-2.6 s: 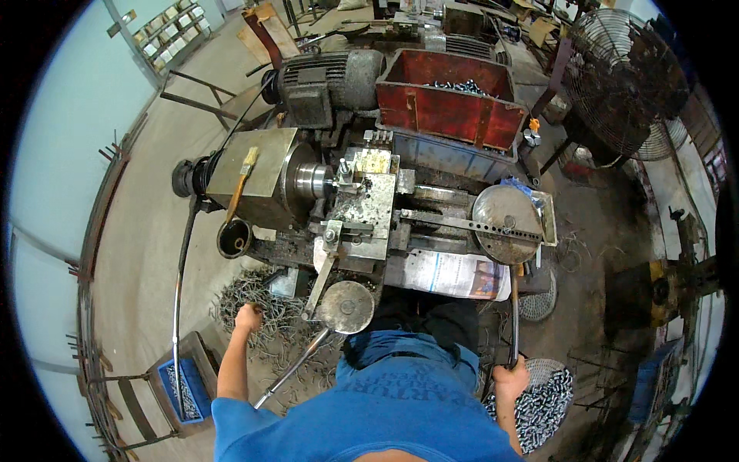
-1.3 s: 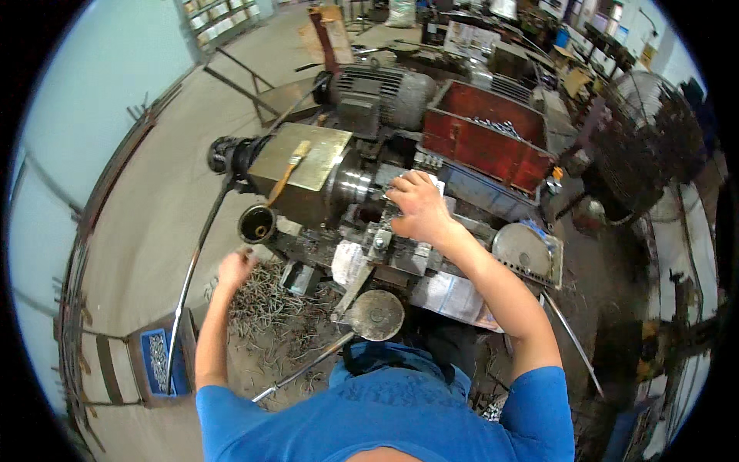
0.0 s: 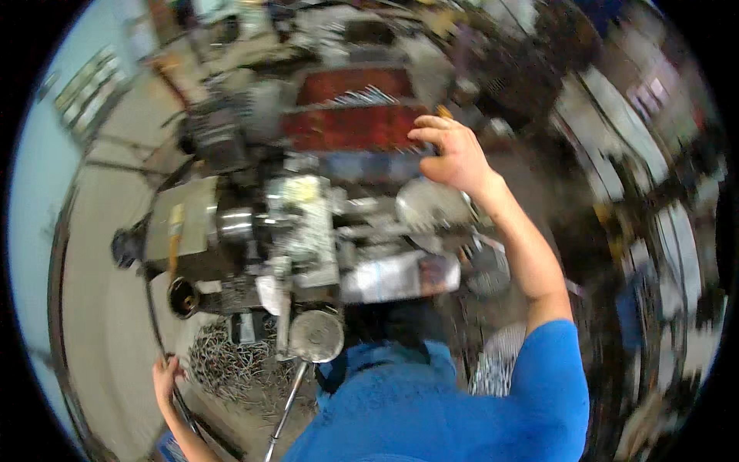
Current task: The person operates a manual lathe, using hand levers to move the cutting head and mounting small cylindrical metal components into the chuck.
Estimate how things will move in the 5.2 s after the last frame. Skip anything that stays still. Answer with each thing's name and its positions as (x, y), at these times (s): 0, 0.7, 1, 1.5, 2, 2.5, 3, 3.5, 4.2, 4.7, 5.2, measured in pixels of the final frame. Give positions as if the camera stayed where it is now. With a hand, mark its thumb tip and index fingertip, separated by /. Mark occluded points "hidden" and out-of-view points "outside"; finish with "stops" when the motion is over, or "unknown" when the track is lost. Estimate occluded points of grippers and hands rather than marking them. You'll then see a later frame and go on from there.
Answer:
long curved chuck clamping lever: (161, 346) (146, 331) (146, 331) (146, 331) (177, 394) (177, 394) (177, 394) (177, 394) (175, 367) (143, 367) (154, 379)
small cylindrical metal part: hidden hidden hidden (521, 339) (447, 287) (353, 301) (295, 290) (255, 273) (266, 211) (263, 216) (260, 222)
left hand: (174, 357)/(174, 356) (161, 350)/(164, 349) (161, 351)/(164, 351) (164, 350)/(158, 351) (250, 304)/(251, 293) (353, 305)/(350, 303) (302, 300)/(300, 308) (247, 304)/(245, 288) (190, 378)/(180, 380) (145, 378)/(143, 375) (245, 335)/(237, 332)
right hand: (431, 160)/(415, 135) (522, 350)/(526, 343) (518, 354)/(523, 345) (512, 352)/(513, 346) (451, 324)/(446, 296) (372, 328)/(356, 311) (335, 315)/(301, 308) (291, 284)/(263, 279) (278, 236)/(275, 226) (276, 240)/(268, 227) (458, 235)/(451, 217)

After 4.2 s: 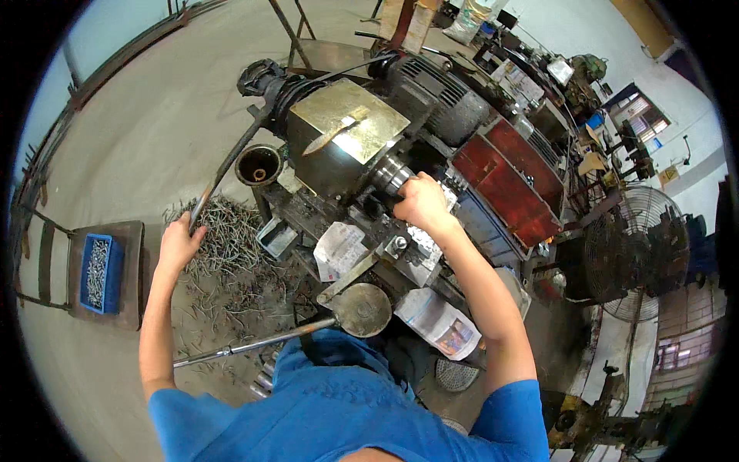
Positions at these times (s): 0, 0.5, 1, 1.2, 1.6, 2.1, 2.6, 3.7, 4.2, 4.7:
long curved chuck clamping lever: (199, 208) (163, 175) (163, 194) (163, 194) (163, 194) (163, 194) (163, 194) (172, 189) (199, 202) (211, 187)
steel feed lever with round disc: (517, 388) (517, 388) (517, 388) (517, 388) (493, 393) (463, 381) (496, 390) (531, 400) stops
short black switch handle: hidden hidden (268, 230) (257, 225) (229, 231) (234, 238) (259, 224) hidden hidden hidden
lathe carriage with cutting head: (423, 240) (423, 240) (423, 240) (423, 240) (408, 226) (407, 220) (396, 220) (426, 229) stops
small cylindrical metal part: (412, 185) (406, 186) (400, 187) (400, 187) (400, 187) (400, 187) (400, 187) hidden hidden (546, 164)
left hand: (200, 229)/(188, 221) (154, 184)/(155, 181) (267, 241)/(264, 232) (253, 231)/(250, 225) (227, 239)/(223, 231) (231, 248)/(229, 245) (258, 230)/(253, 221) (171, 179)/(166, 193) (202, 207)/(188, 218) (216, 197)/(210, 202)
right hand: (404, 210)/(407, 201) (407, 214)/(408, 198) (508, 329)/(514, 313) (511, 368)/(523, 354) (488, 410)/(492, 411) (428, 419)/(441, 416) (491, 410)/(509, 398) (393, 212)/(396, 205) (386, 202)/(388, 197) (527, 207)/(534, 176)

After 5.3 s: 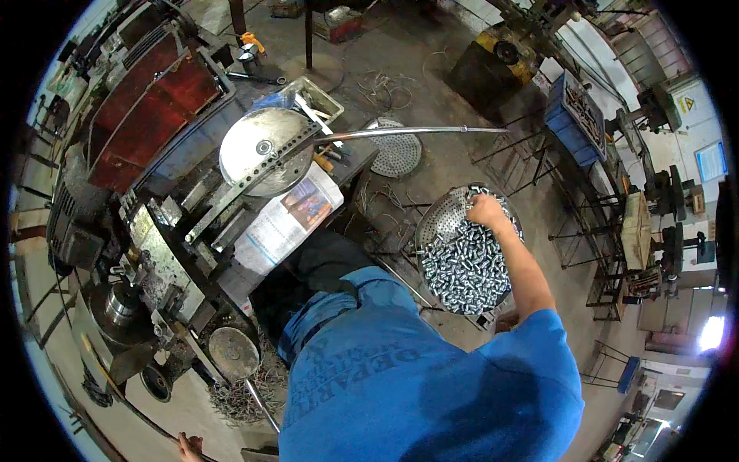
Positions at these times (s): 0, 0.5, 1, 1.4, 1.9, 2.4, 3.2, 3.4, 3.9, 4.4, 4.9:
long curved chuck clamping lever: (141, 416) (153, 423) outside outside outside (202, 450) (204, 461) stops
steel feed lever with round disc: (413, 131) (413, 131) (413, 131) (413, 131) (413, 131) (413, 131) (413, 131) (413, 131) (421, 128) (368, 201) (388, 175)
short black switch handle: hidden hidden hidden hidden hidden hidden hidden (214, 363) (207, 375) (231, 393) (208, 379)
lathe carriage with cutting head: (162, 254) (162, 254) (162, 254) (162, 254) (162, 254) (162, 254) (162, 254) (162, 254) (192, 233) (173, 260) (170, 262)
small cylindrical metal part: hidden (470, 196) (243, 278) (191, 351) (135, 311) (129, 309) (120, 305) stops
left hand: (174, 431)/(178, 429) (177, 431)/(183, 433) (185, 346)/(181, 338) (198, 343)/(210, 340) (157, 385)/(162, 378) (211, 444)/(209, 449) (177, 428)/(174, 431) (222, 367)/(212, 368) (215, 382)/(208, 382) (238, 398)/(237, 398) (214, 388)/(209, 387)
right hand: (472, 212)/(472, 203) (460, 212)/(464, 207) (289, 283)/(260, 274) (231, 345)/(207, 350) (168, 305)/(153, 305) (150, 289)/(145, 279) (152, 288)/(134, 284) (214, 220)/(193, 210) (431, 136)/(431, 126) (405, 248)/(411, 235) (427, 198)/(432, 187)

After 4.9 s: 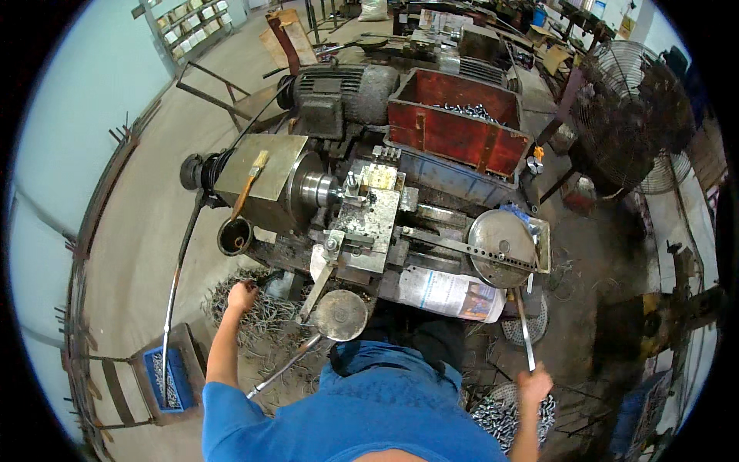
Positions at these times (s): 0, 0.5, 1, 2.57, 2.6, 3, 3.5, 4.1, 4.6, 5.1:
long curved chuck clamping lever: (171, 300) (171, 300) (171, 300) (192, 227) (193, 224) (189, 245) (193, 309) (193, 309) (193, 309) (203, 312)
steel feed lever with round disc: (527, 337) (569, 331) stops
short black switch handle: (260, 282) (278, 279) hidden hidden hidden hidden hidden hidden hidden (275, 282)
small cylindrical metal part: hidden hidden hidden hidden hidden hidden (423, 302) (367, 271) (344, 184) hidden
left hand: (256, 291)/(252, 285) (282, 289)/(273, 288) (232, 271)/(230, 264) (198, 262)/(197, 267) (199, 260)/(197, 265) (200, 270)/(195, 271) (366, 277)/(376, 276) (373, 278)/(364, 290) (204, 266)/(198, 256) (217, 311)/(209, 314)
right hand: (527, 374)/(536, 371) (550, 308)/(558, 291) (362, 222)/(355, 202) (547, 385)/(551, 381) (542, 398)/(545, 395) (505, 404)/(510, 406) (437, 333)/(425, 312) (384, 307)/(370, 288) (357, 213)/(358, 203) (355, 200)/(348, 192)

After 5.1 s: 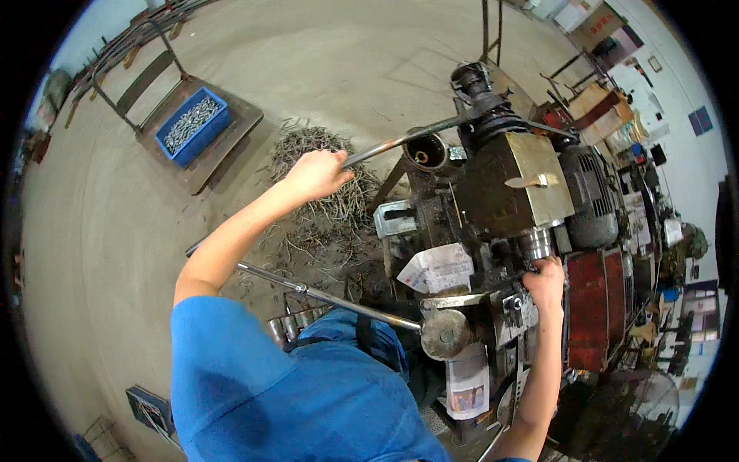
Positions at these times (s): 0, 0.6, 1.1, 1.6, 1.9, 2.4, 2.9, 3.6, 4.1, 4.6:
long curved chuck clamping lever: (344, 163) (304, 111) (311, 124) (333, 126) (339, 118) stops
steel feed lever with round disc: outside outside outside outside outside outside (448, 440) outside outside outside
short black switch handle: (400, 214) (400, 214) (400, 214) (399, 214) (399, 215) (397, 202) (347, 206) (400, 212) (403, 213) (430, 236)
lathe carriage with cutting head: (516, 312) (516, 312) (516, 312) (516, 312) (516, 312) (497, 281) (505, 278) (504, 279) (524, 300) (524, 300)
left hand: (351, 177)/(337, 166) (317, 110)/(315, 107) (317, 128)/(316, 126) (377, 129)/(379, 115) (390, 219)/(386, 208) (379, 197)/(384, 190) (331, 208)/(326, 206) (381, 205)/(380, 193) (378, 211)/(377, 198) (364, 88)/(357, 84)
right hand: (532, 275)/(534, 263) (535, 269)/(539, 264) (533, 263)/(536, 258) (542, 287)/(549, 272) (532, 389)/(545, 376) outside (404, 452)/(417, 456) outside (502, 441)/(518, 437) (523, 272)/(527, 267)

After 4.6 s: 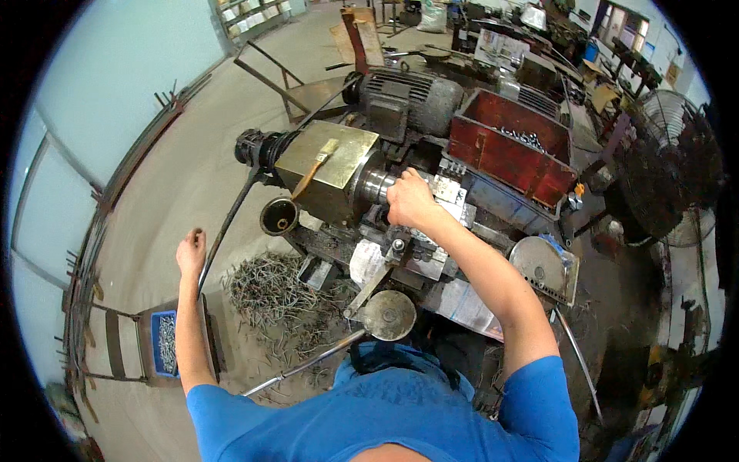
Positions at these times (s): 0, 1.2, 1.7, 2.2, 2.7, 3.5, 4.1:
long curved chuck clamping lever: (203, 275) (237, 251) (226, 220) (226, 224) (225, 243) (220, 289) (220, 289)
small cylindrical metal part: hidden hidden hidden hidden hidden (426, 287) (403, 258)
left hand: (206, 234)/(203, 234) (242, 263)/(240, 265) (221, 247)/(224, 245) (226, 247)/(227, 247) (222, 258)/(216, 244) (428, 294)/(416, 295) (405, 262)/(394, 272)
right hand: (400, 213)/(401, 206) (545, 174)/(545, 150) (540, 414)/(546, 407) (498, 425)/(499, 427) (507, 423)/(509, 424) (432, 320)/(424, 299) (417, 298)/(402, 277)

